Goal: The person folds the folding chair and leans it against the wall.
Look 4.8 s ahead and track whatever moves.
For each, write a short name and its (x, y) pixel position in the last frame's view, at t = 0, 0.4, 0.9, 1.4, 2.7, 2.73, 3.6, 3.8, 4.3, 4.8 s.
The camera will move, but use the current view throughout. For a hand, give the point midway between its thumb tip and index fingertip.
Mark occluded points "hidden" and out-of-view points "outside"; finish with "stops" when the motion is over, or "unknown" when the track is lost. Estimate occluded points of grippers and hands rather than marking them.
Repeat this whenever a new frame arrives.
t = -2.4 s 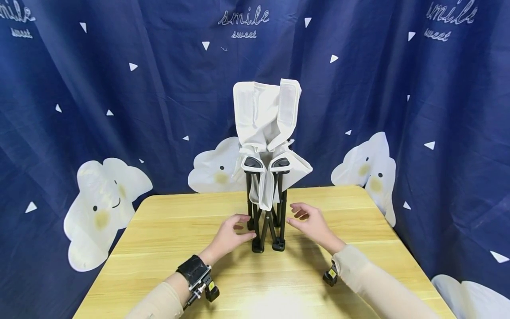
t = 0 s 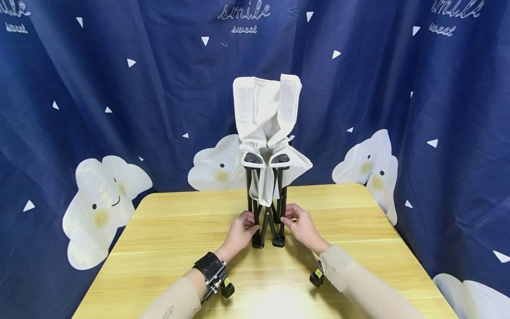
white folding chair with black legs: (267, 156) (265, 152) (264, 148) (263, 145) (263, 140) (263, 141) (262, 137) stops
left hand: (256, 224) (255, 219) (254, 215) (254, 211) (253, 204) (253, 204) (251, 198) (251, 197) (251, 193) (250, 191)
right hand: (281, 216) (280, 212) (278, 208) (277, 204) (276, 198) (276, 198) (275, 193) stops

